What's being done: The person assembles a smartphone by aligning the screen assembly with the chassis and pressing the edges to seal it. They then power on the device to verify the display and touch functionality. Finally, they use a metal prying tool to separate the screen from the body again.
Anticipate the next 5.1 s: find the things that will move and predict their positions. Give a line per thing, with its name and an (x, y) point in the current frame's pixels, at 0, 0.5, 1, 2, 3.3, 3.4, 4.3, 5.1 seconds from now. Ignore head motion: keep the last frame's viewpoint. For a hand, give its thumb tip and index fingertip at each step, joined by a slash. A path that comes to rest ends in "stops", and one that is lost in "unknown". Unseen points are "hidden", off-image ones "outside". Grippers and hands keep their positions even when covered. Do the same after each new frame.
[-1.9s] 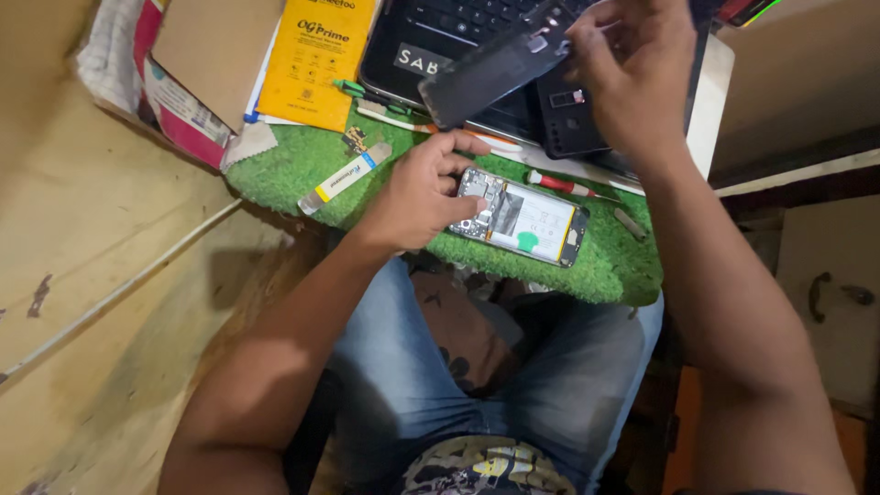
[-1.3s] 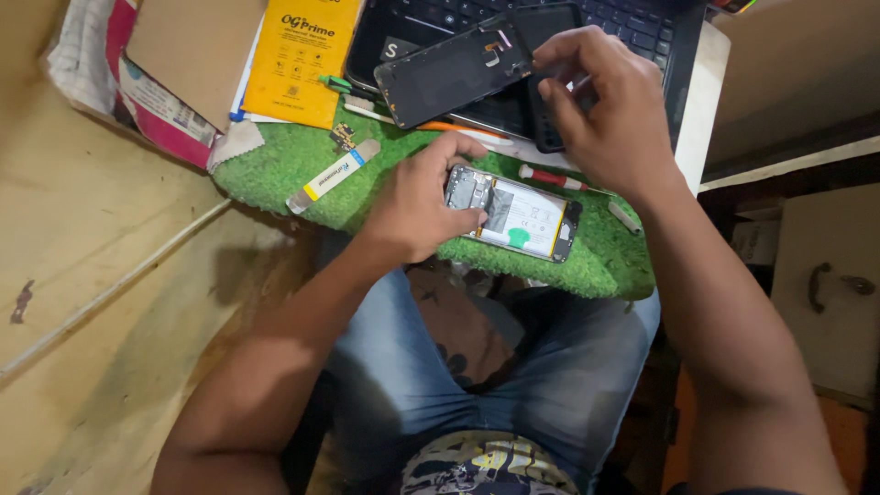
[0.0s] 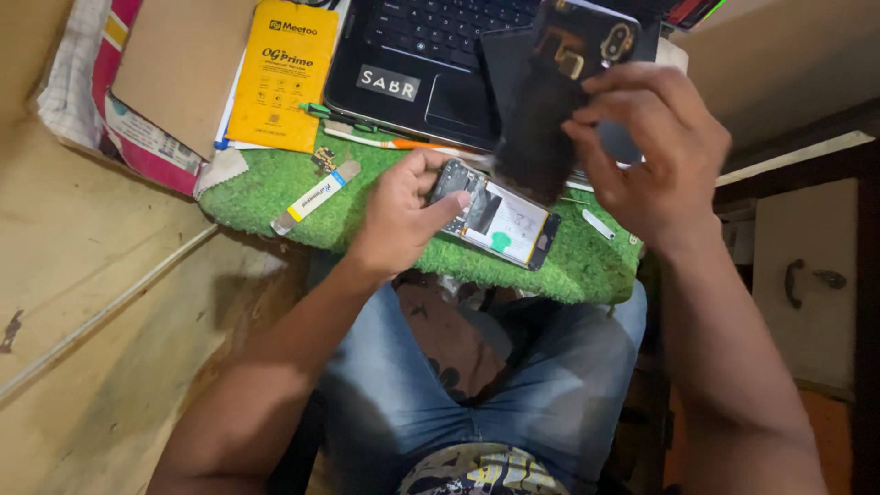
smartphone body with screen and battery: (496, 216) (518, 233) (490, 233) (507, 285) (510, 294) (512, 294) (554, 334) (521, 261)
blue phone back cover: (561, 99) (558, 173) (564, 231) (542, 328) (550, 351) (550, 354) (583, 386) (533, 299)
left hand: (467, 196)/(464, 170) (485, 209)/(486, 177) (491, 214)/(498, 204) (472, 321)/(469, 302) (497, 345)/(497, 323) (505, 353)/(504, 325) (557, 419)/(542, 392) (493, 295)/(497, 283)
right hand: (566, 117)/(589, 105) (587, 197)/(584, 187) (526, 266)/(519, 256) (540, 293)/(527, 272) (548, 315)/(536, 295) (547, 314)/(538, 295) (578, 328)/(580, 310) (537, 352)/(562, 266)

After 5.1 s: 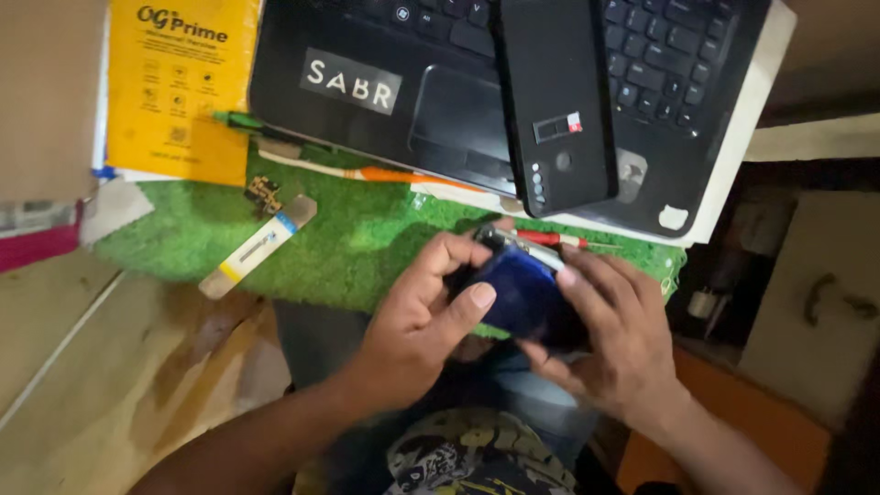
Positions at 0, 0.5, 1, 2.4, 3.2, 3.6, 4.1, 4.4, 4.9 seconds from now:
smartphone body with screen and battery: (520, 250) (487, 222) (521, 302) (519, 326) (502, 304) (495, 354) (495, 370) (501, 384) (515, 406)
blue phone back cover: (529, 296) (549, 244) (609, 296) (583, 330) (538, 357) (525, 410) (526, 430) (532, 439) (547, 438)
left hand: (485, 291)/(490, 270) (536, 295)/(480, 161) (512, 276)/(516, 203) (557, 316)/(559, 301) (534, 320)/(536, 303) (534, 366)/(539, 345) (539, 391)/(541, 360) (541, 399)/(546, 370) (548, 398)/(551, 388)
right hand: (526, 342)/(567, 271) (541, 303)/(577, 208) (629, 366)/(602, 269) (586, 412)/(593, 306) (515, 405)/(578, 320) (527, 419)/(543, 387) (524, 422)/(543, 394) (526, 433)/(548, 397) (544, 426)/(560, 387)

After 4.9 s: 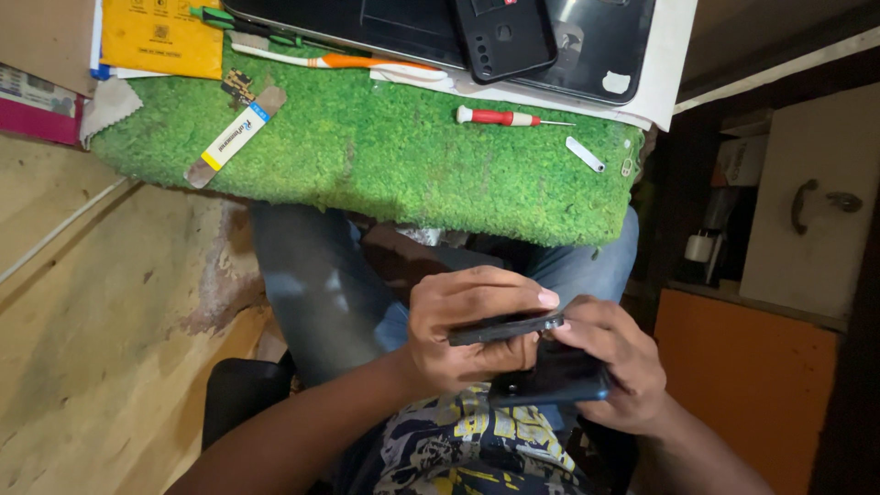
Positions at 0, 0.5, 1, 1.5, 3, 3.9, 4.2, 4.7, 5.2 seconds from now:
smartphone body with screen and battery: (506, 327) (506, 320) (510, 322) (511, 326) (506, 327) (510, 328) (504, 318) (503, 308) (503, 310)

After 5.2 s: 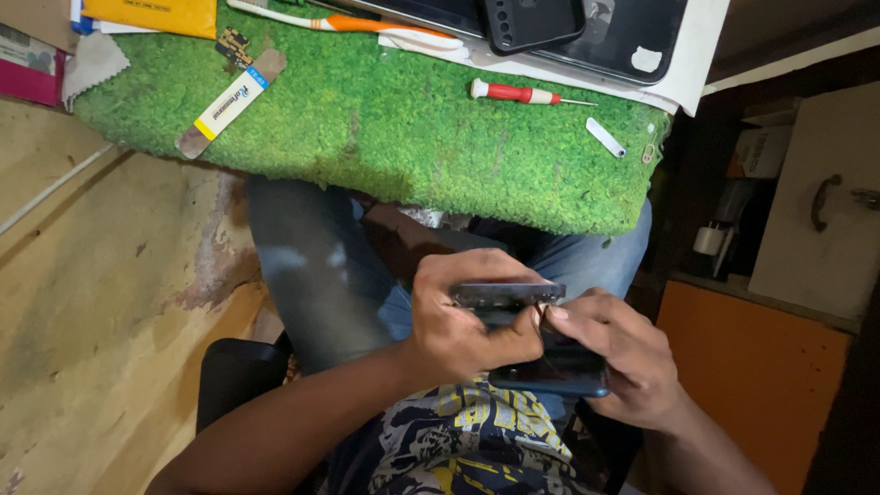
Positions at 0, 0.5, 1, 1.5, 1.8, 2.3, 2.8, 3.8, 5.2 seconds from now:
smartphone body with screen and battery: (506, 297) (500, 290) (500, 274) (496, 272) (497, 266) (499, 268) (526, 264) (542, 260) (539, 261)
blue phone back cover: (550, 371) (541, 359) (540, 333) (535, 331) (534, 325) (558, 271) (543, 264) stops
left hand: (534, 317)/(540, 288) (532, 311)/(529, 288) (531, 284)/(533, 260) (533, 279)/(531, 263) (525, 274)/(525, 272) (469, 215)/(528, 206) (504, 224)/(518, 158) (555, 264)/(527, 159) (548, 257)/(514, 155)
right hand: (554, 364)/(555, 314) (552, 374)/(549, 318) (539, 355)/(551, 295) (535, 353)/(542, 298) (531, 353)/(547, 282) (562, 294)/(600, 213) (531, 325)/(553, 229) (561, 337)/(566, 252) (548, 311)/(563, 259)

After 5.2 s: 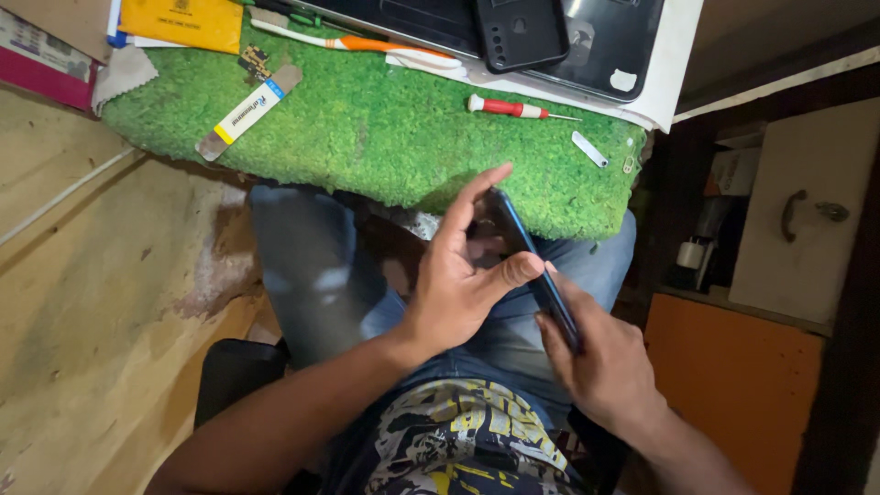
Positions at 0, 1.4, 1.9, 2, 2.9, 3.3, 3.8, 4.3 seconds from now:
smartphone body with screen and battery: (531, 272) (528, 282) (533, 302) (533, 300) (529, 280) (523, 268) (544, 271) (552, 280)
blue phone back cover: (539, 271) (531, 277) (537, 296) (537, 295) (532, 275) (529, 265) (547, 267) (554, 276)
left hand: (539, 265)/(506, 170) (513, 292)/(524, 269) (514, 307)/(525, 290) (514, 304)/(523, 289) (518, 295)/(525, 263) (519, 287)/(533, 249) (520, 283)/(540, 251) (526, 296)/(533, 265)
right hand: (539, 322)/(553, 272) (574, 299)/(563, 272) (568, 305)/(566, 285) (568, 306)/(565, 285) (586, 292)/(589, 276) (557, 288)/(575, 244) (564, 287)/(588, 258) (595, 286)/(605, 271)

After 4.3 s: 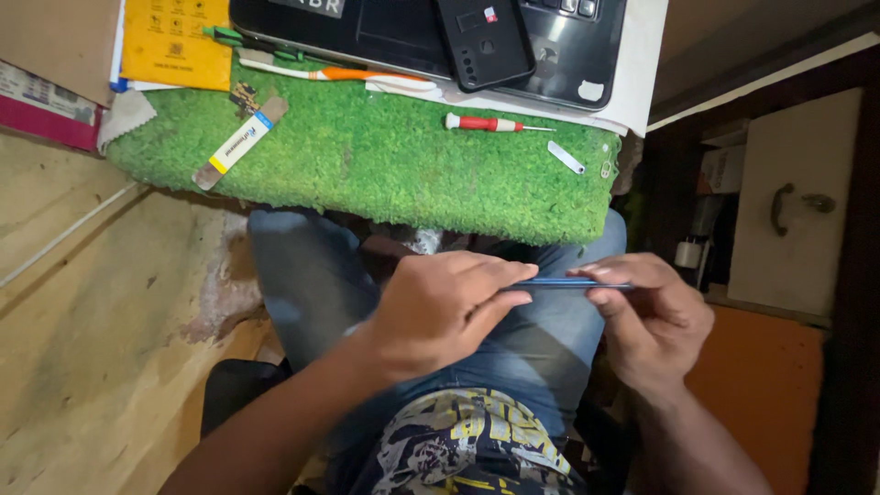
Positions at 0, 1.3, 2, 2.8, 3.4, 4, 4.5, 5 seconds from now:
smartphone body with screen and battery: (547, 286) (545, 293) (544, 304) (537, 290) (531, 286) (535, 286) (540, 267) (510, 249)
blue phone back cover: (549, 282) (546, 280) (547, 289) (539, 285) (534, 280) (537, 282) (540, 259) (513, 235)
left hand: (522, 303)/(527, 272) (515, 293)/(526, 265) (523, 307)/(527, 279) (531, 309)/(539, 276) (520, 299)/(524, 263) (520, 304)/(529, 272) (495, 270)/(505, 246) (487, 237)/(498, 215)
right hand: (591, 290)/(599, 274) (592, 293)/(597, 274) (582, 305)/(585, 285) (558, 297)/(563, 272) (573, 298)/(586, 278) (555, 296)/(560, 270) (584, 278)/(597, 260) (542, 267)/(541, 241)

